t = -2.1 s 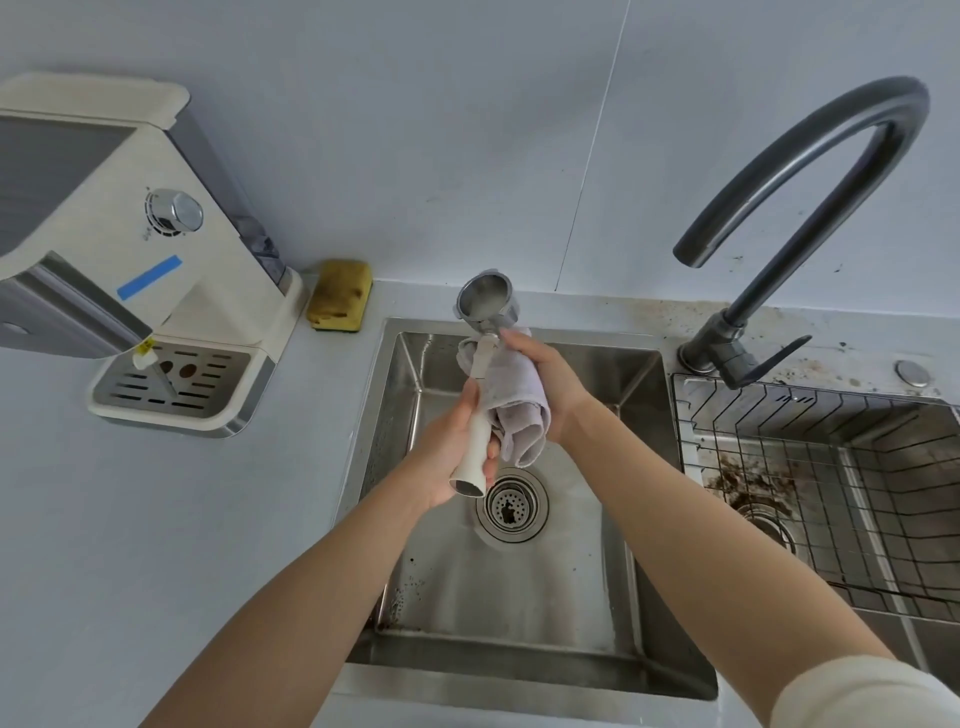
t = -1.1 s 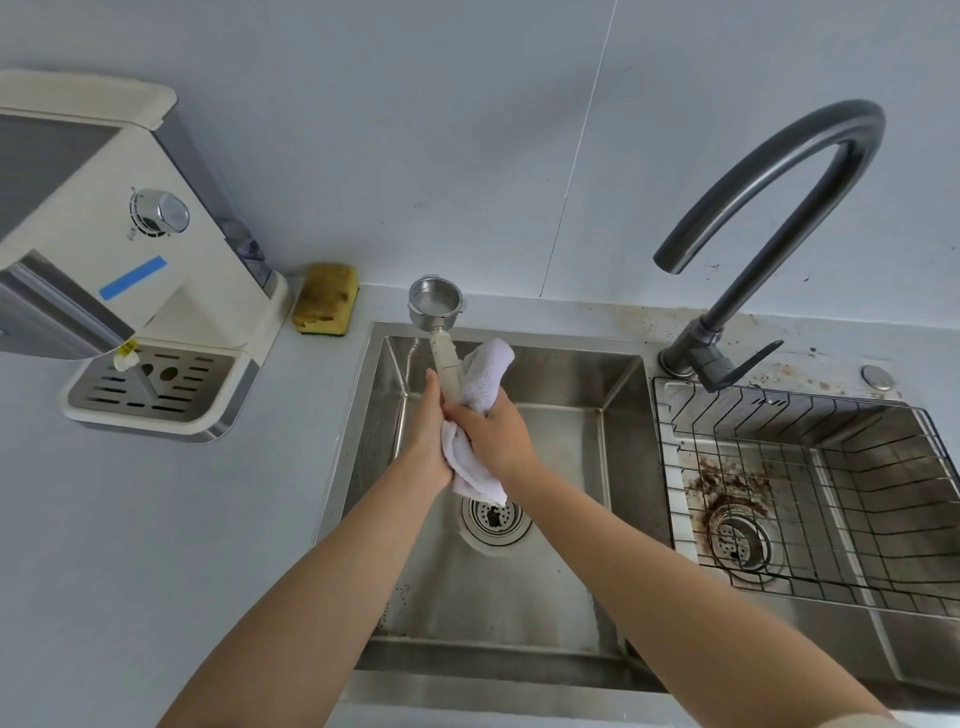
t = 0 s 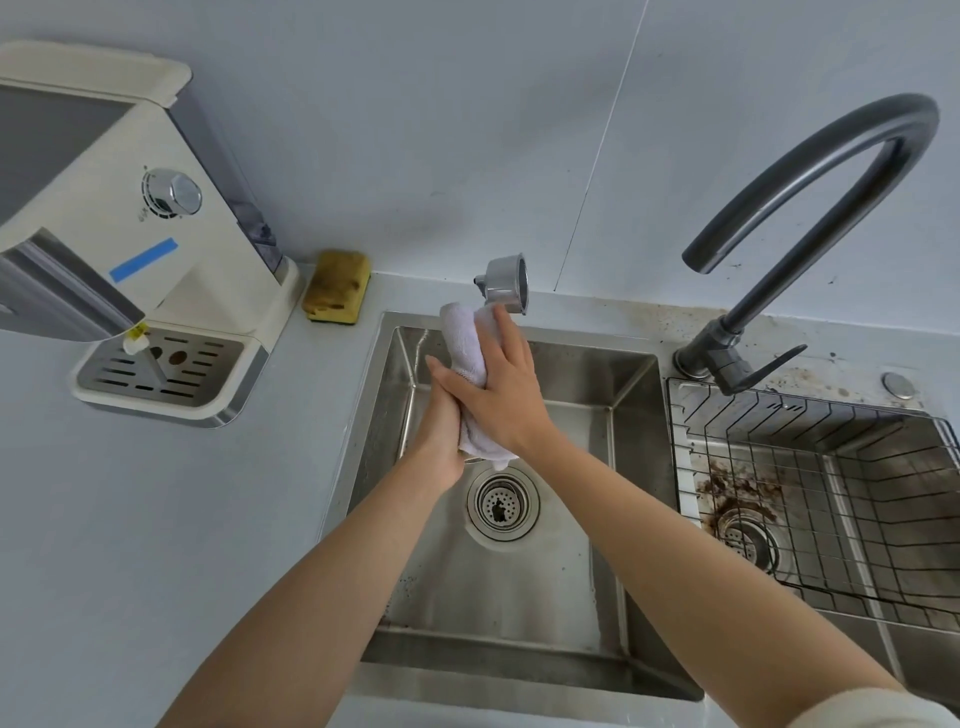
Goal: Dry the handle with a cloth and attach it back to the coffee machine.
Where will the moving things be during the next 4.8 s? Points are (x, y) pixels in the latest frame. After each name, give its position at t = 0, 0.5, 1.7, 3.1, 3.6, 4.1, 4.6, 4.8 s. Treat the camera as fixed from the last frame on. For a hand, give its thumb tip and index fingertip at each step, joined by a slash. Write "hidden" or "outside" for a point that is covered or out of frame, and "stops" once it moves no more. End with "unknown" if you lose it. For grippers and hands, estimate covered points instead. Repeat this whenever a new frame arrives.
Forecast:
portafilter with cream handle: (489, 323) (478, 345) (496, 413) (495, 419) (502, 410) (501, 407) (462, 384) (444, 385)
pale lavender cloth: (470, 375) (472, 419) (581, 379) (589, 389) (575, 378) (585, 387) (541, 362) (554, 347)
left hand: (443, 359)/(480, 363) (431, 347)/(502, 364) (500, 426)/(507, 427) (504, 432)/(508, 432) (515, 426)/(516, 433) (511, 428)/(516, 426) (477, 395)/(480, 400) (458, 402)/(462, 402)
right hand: (435, 360)/(465, 312) (458, 409)/(454, 376) (575, 328)/(567, 317) (539, 360)/(542, 354) (554, 317)/(575, 316) (549, 346)/(556, 356) (523, 319)/(529, 332) (535, 327)/(548, 312)

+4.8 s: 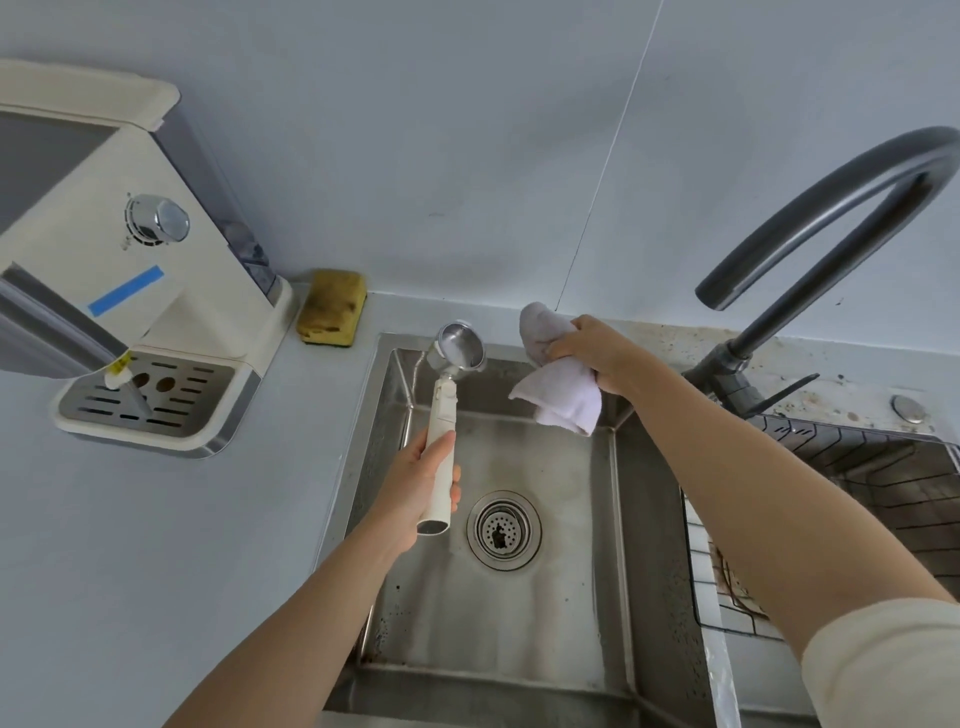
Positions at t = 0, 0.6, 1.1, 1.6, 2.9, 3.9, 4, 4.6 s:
portafilter with cream handle: (444, 417) (433, 417) (435, 417) (443, 412) (394, 573) outside outside outside
pale lavender cloth: (558, 375) (483, 342) (494, 332) (506, 333) (517, 332) stops
left hand: (458, 435)/(462, 435) (447, 432)/(451, 437) (448, 429)/(451, 434) (456, 424)/(458, 429) (381, 657)/(392, 615) outside outside outside
right hand: (538, 355)/(551, 338) (506, 353)/(468, 318) (517, 350)/(534, 316) (539, 356)/(526, 317) (425, 532)/(449, 470) outside outside outside

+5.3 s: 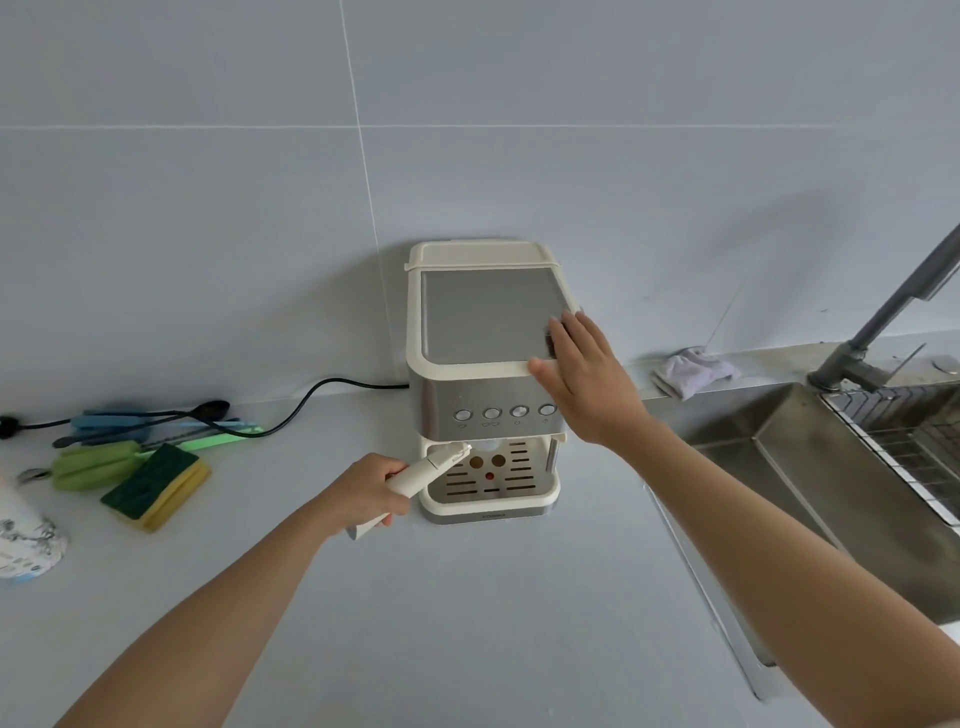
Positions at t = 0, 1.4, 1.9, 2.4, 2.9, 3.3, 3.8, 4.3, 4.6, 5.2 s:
portafilter with cream handle: (422, 473) (412, 449) (433, 457) (430, 460) (430, 459) (419, 454) (429, 463) stops
left hand: (400, 507)/(405, 500) (407, 477)/(424, 460) (425, 490)/(434, 478) (419, 490)/(432, 478) (429, 489)/(432, 481) (420, 476)/(427, 462) (435, 490)/(432, 480) (425, 487)/(427, 483) stops

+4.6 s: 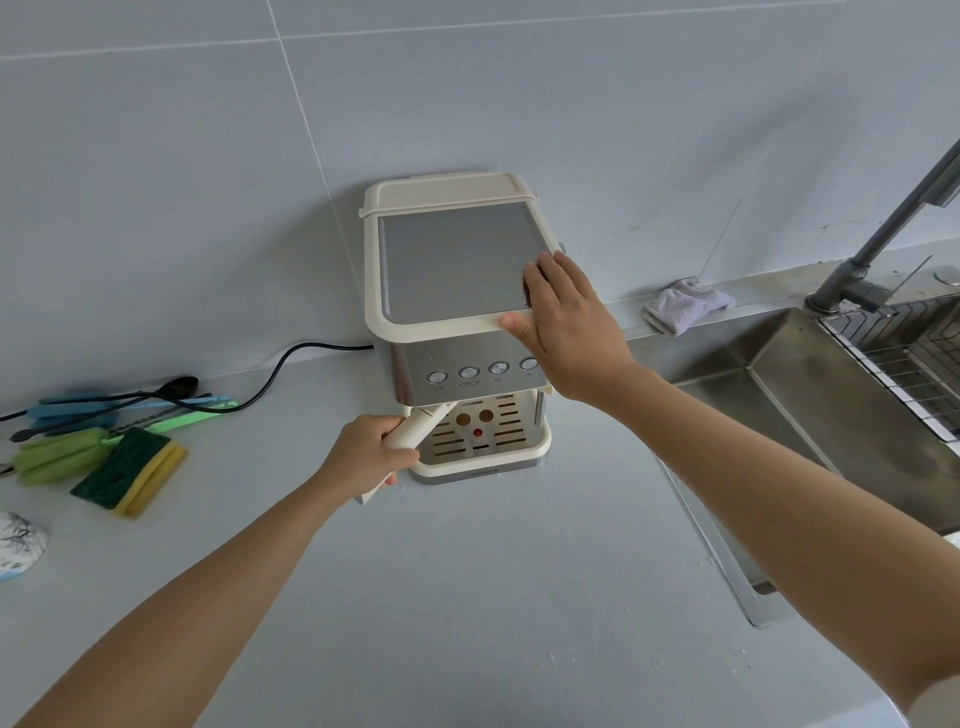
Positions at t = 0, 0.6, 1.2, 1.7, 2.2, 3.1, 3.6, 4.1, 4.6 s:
portafilter with cream handle: (415, 428) (414, 427) (402, 422) (389, 413) (401, 422) (385, 411) (384, 409) (407, 423) (408, 423)
left hand: (410, 454)/(414, 448) (409, 453)/(414, 449) (402, 446)/(411, 432) (395, 440)/(399, 428) (399, 447)/(410, 432) (395, 433)/(400, 420) (391, 432)/(398, 421) (404, 446)/(418, 424) (412, 445)/(423, 424)

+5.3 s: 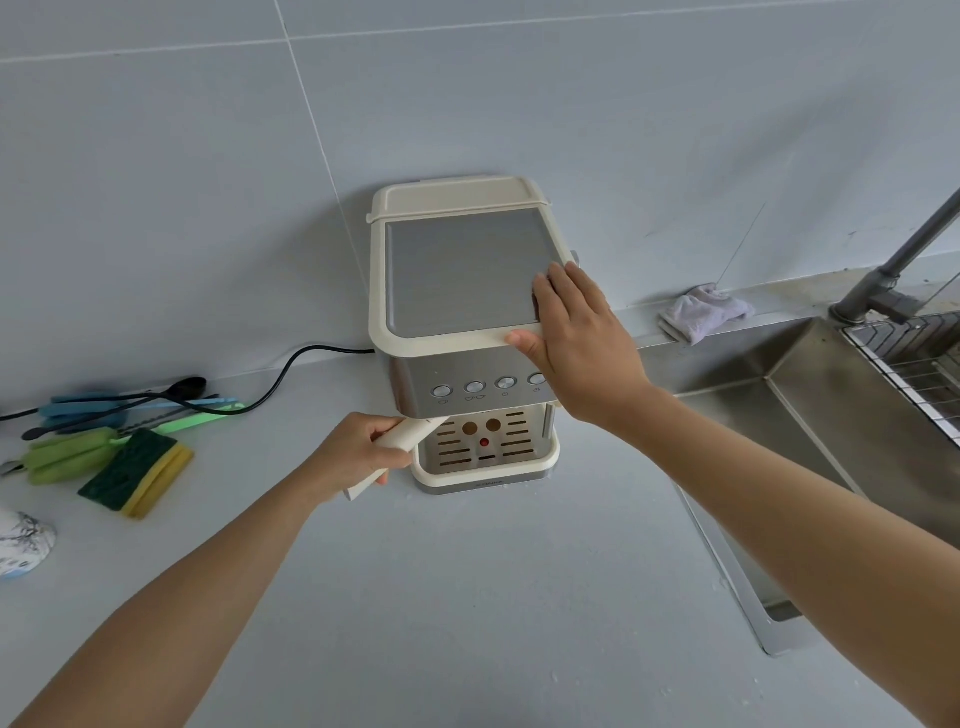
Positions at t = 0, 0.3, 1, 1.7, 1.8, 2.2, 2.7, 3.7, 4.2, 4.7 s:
portafilter with cream handle: (406, 434) (398, 428) (380, 410) (411, 436) (411, 436) (412, 436) (415, 436) (424, 440) (421, 436) (388, 422)
left hand: (407, 458)/(420, 440) (406, 454)/(410, 440) (381, 433)/(400, 416) (416, 463)/(426, 443) (418, 463)/(427, 441) (412, 459)/(427, 435) (414, 460)/(425, 437) (426, 465)/(430, 454) (419, 464)/(423, 452) (395, 449)/(404, 428)
right hand: (504, 316)/(544, 293) (505, 318)/(540, 288) (504, 319)/(540, 290) (508, 325)/(541, 281) (505, 323)/(541, 282) (507, 324)/(542, 279) (506, 323)/(543, 280) (502, 318)/(543, 289) (506, 324)/(543, 281) (510, 332)/(540, 273)

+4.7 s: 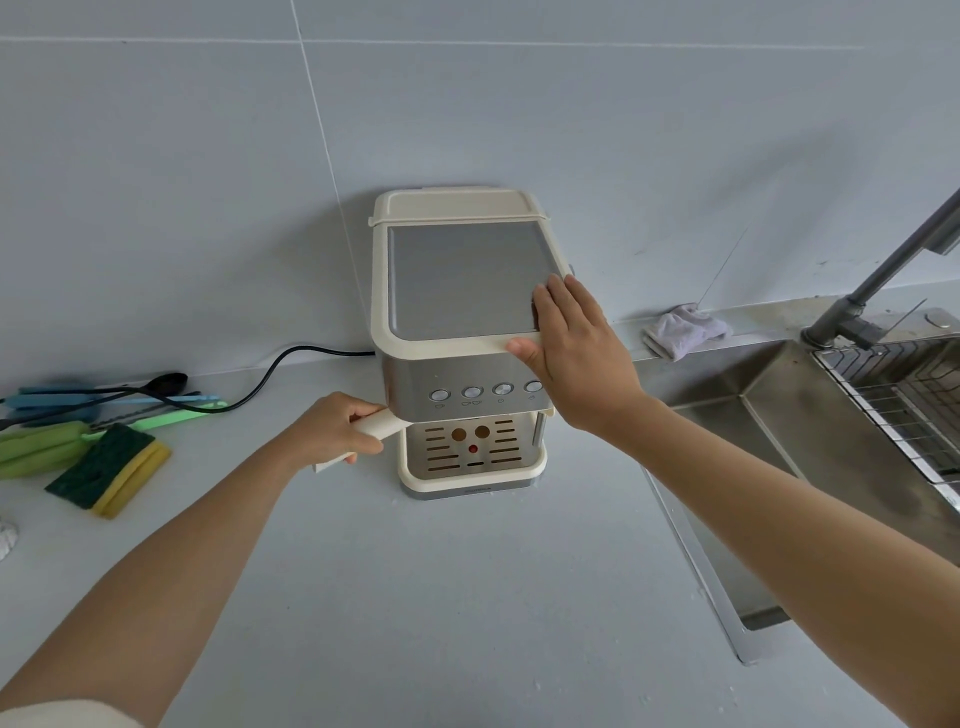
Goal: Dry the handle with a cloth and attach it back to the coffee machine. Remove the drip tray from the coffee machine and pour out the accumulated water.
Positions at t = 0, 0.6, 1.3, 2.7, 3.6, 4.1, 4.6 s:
portafilter with cream handle: (379, 425) (381, 417) (385, 428) (471, 448) (469, 464) stops
left hand: (385, 452)/(395, 431) (381, 441)/(393, 428) (394, 455)/(404, 431) (482, 473)/(462, 465) (430, 460)/(434, 447) (444, 515)/(388, 442) (450, 494)/(407, 432)
right hand: (513, 339)/(539, 284) (511, 338)/(539, 287) (510, 333)/(538, 288) (504, 342)/(545, 290) (552, 407)/(597, 326) (530, 502)/(563, 424) (503, 491)/(525, 422)

